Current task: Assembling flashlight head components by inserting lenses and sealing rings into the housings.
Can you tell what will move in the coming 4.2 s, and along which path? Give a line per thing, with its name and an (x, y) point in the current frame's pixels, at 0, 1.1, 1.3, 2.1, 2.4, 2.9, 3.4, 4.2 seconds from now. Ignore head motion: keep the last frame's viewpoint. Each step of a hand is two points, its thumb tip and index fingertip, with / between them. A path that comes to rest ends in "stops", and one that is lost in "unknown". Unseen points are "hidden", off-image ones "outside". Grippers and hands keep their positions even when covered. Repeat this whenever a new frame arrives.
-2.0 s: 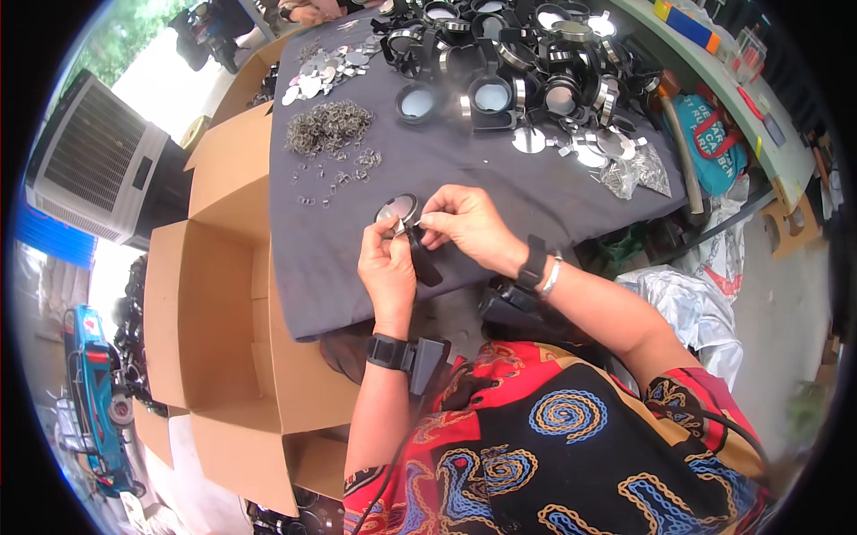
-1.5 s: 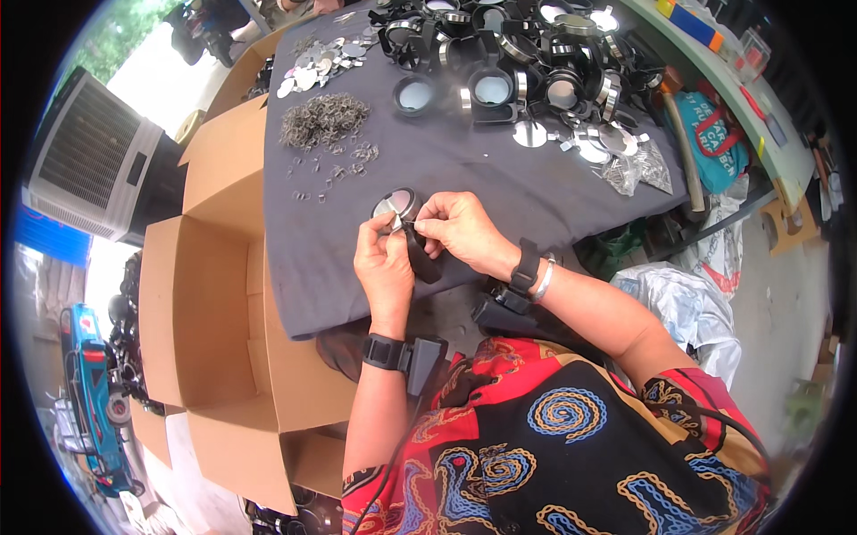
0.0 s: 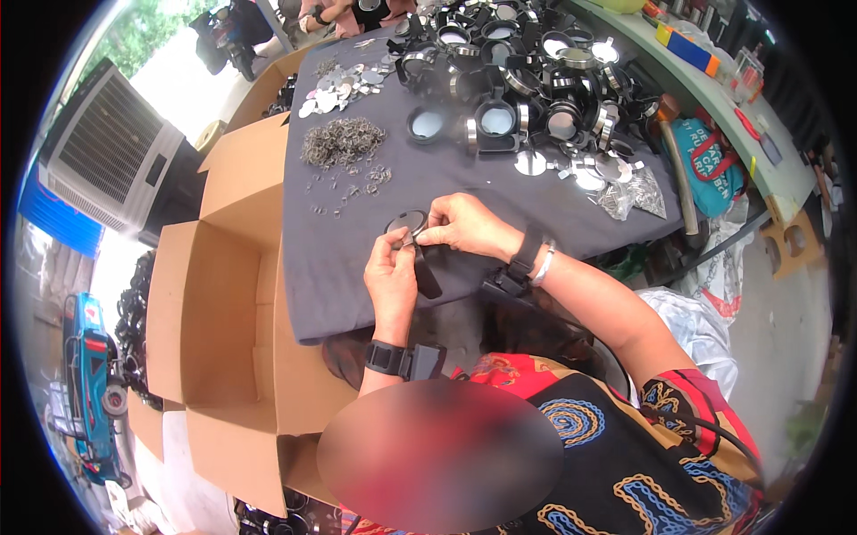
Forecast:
black ring housing with steel band: (408, 229) (407, 240) (407, 241) (407, 237) (409, 158) hidden hidden hidden
flat dark rectangular tool: hidden (423, 242) (417, 243) (409, 243) (473, 233) (460, 252) (475, 230) (482, 207)
left hand: (406, 245)/(406, 232) (400, 252)/(400, 252) (400, 256)/(399, 256) (405, 258)/(388, 256) (385, 169)/(388, 175) (256, 288)/(261, 282) (349, 529)/(345, 528) (314, 518)/(309, 526)
right hand: (422, 236)/(436, 231) (423, 252)/(421, 244) (416, 256)/(410, 241) (412, 243)/(412, 233) (475, 237)/(482, 231) (469, 255)/(473, 247) (485, 223)/(484, 218) (490, 205)/(483, 189)

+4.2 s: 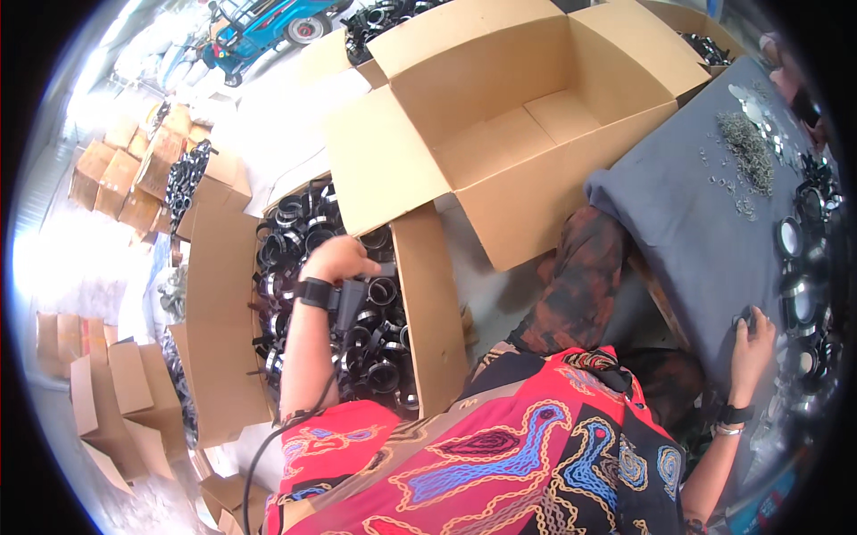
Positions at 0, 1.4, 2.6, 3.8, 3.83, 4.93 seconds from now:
round metal disc with tab: hidden (778, 347) (745, 247) (728, 251) stops
left hand: (375, 270)/(358, 267) (717, 277)/(731, 251) (719, 280)/(726, 219) (717, 266)/(724, 258) stops
right hand: (747, 323)/(756, 310) (766, 375)/(768, 372) (744, 272)/(752, 273) (740, 223)/(743, 218) (738, 216)/(740, 207) (753, 283)/(756, 283)

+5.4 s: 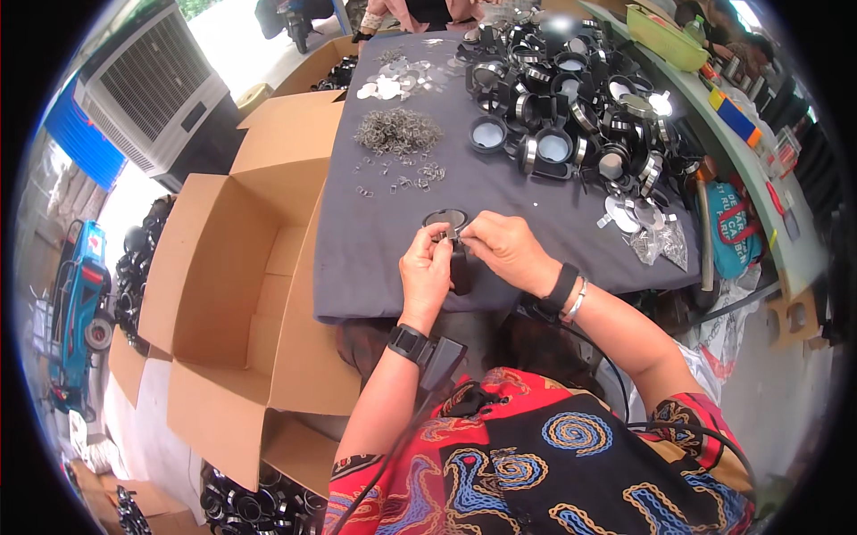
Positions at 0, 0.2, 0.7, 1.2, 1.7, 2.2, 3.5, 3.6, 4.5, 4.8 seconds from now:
flat dark rectangular tool: hidden hidden hidden hidden (521, 239) (521, 239) hidden hidden hidden (491, 224)
small wire spring: (454, 235) (450, 237) (452, 235) (453, 234) (435, 231) (439, 236) hidden hidden hidden hidden
right hand: (471, 243)/(471, 237) (469, 246)/(464, 240) (464, 242)/(459, 237) (464, 237)/(463, 236) (447, 238)/(449, 235) (617, 242)/(616, 240) (476, 238)/(470, 237) (467, 238)/(461, 237) (450, 237)/(455, 218) (489, 239)/(485, 222)

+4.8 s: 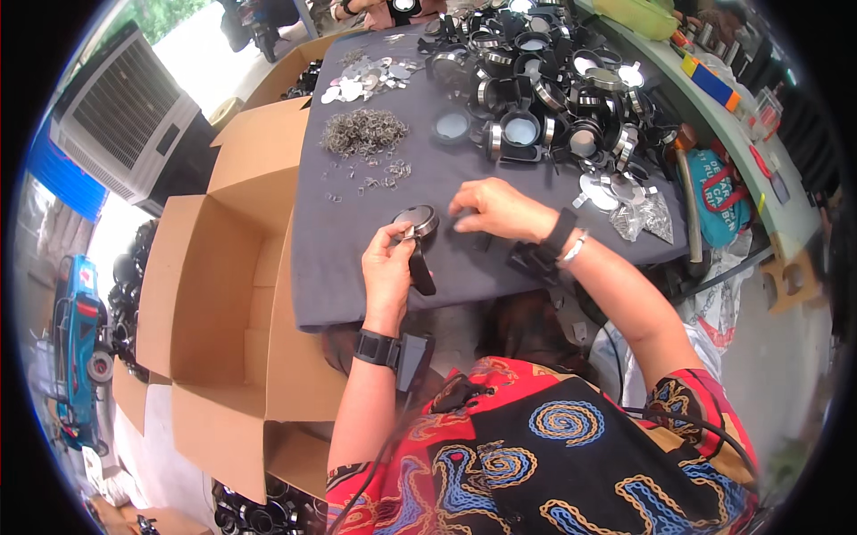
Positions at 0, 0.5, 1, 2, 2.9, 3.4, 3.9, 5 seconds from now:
black ring housing with steel band: (416, 225) (415, 239) (405, 236) (398, 247) (403, 235) hidden hidden hidden
flat dark rectangular tool: (459, 218) (475, 245) (408, 248) (400, 245) (473, 235) (481, 246) (470, 252) (466, 249)
round metal disc with tab: (415, 217) (414, 231) (402, 230) hidden (404, 229) hidden hidden hidden
left hand: (411, 240)/(413, 226) (399, 252)/(392, 245) (395, 249)/(394, 249) (401, 260)/(391, 254) (378, 245)/(374, 252) (423, 115)/(406, 94) (252, 385)/(251, 388) (234, 444)/(230, 437)
right hand: (462, 232)/(456, 215) (486, 255)/(478, 239) (414, 252)/(411, 239) (408, 252)/(405, 240) (470, 241)/(477, 233) (476, 255)/(484, 246) (468, 259)/(477, 248) (473, 253)/(470, 241)

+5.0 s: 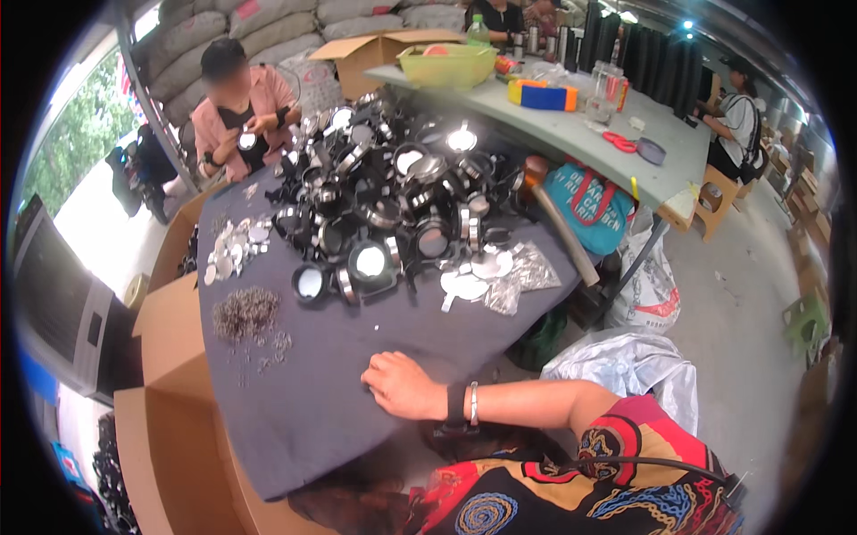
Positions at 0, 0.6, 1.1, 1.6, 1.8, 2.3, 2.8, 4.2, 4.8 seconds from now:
black ring housing with steel band: hidden (251, 442) (325, 371) (318, 370) (314, 375) (318, 374) (313, 373) (319, 381) (319, 382)
orange-headed mallet: (558, 221) (558, 221) (560, 204) (564, 192) (588, 159) (692, 178) (658, 169) (684, 181) (684, 181)
left hand: outside (272, 461)/(269, 455) (339, 389)/(326, 378) (331, 389)/(323, 387) (331, 395)/(321, 388) (330, 394)/(320, 387) (329, 394)/(310, 378) (345, 402)/(320, 377) (345, 403)/(319, 378)
right hand: (376, 389)/(368, 381) (371, 392)/(369, 384) (575, 249)/(577, 255) (578, 252)/(590, 243) (597, 235)/(613, 209) (682, 182)/(686, 189) (645, 161)/(649, 144) (479, 289)/(473, 282) (476, 298)/(463, 287)

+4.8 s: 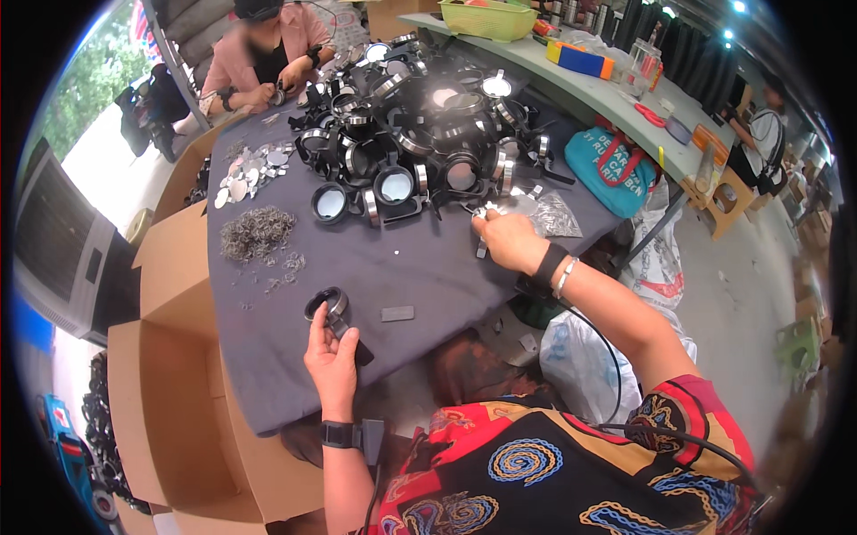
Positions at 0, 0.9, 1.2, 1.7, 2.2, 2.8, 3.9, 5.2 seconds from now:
round metal disc with tab: hidden hidden hidden hidden (517, 184) (435, 274) (323, 303) (328, 302)
left hand: (354, 332)/(328, 304) (352, 332)/(325, 303) (353, 332)/(327, 306) (348, 329)/(325, 303) (345, 329)/(324, 302) (351, 323)/(320, 299) (356, 324)/(321, 297) (341, 320)/(338, 310)
right hand: (496, 238)/(483, 227) (498, 214)/(493, 205) (542, 187)/(534, 178) (547, 189)/(543, 186) (532, 179)/(531, 179) (440, 311)/(444, 298) (347, 310)/(342, 304) (274, 289)/(259, 288)

